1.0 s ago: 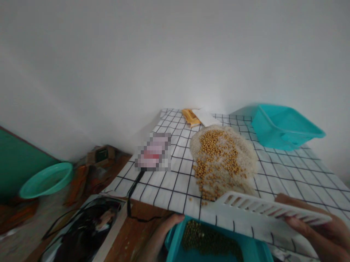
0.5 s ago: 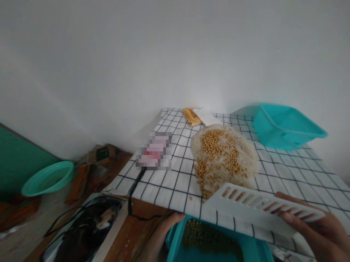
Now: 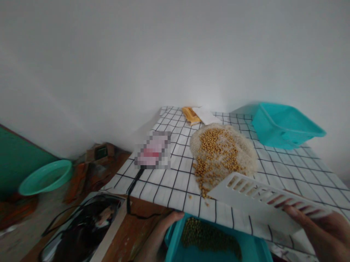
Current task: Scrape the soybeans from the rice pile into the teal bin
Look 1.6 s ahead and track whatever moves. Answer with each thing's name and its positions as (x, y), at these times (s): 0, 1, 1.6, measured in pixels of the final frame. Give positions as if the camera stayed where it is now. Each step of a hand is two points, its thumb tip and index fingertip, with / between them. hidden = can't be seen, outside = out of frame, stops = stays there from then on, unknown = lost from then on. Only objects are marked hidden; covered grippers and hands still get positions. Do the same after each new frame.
right hand: (283, 208)/(272, 201) (285, 216)/(273, 205) (281, 209)/(271, 203)

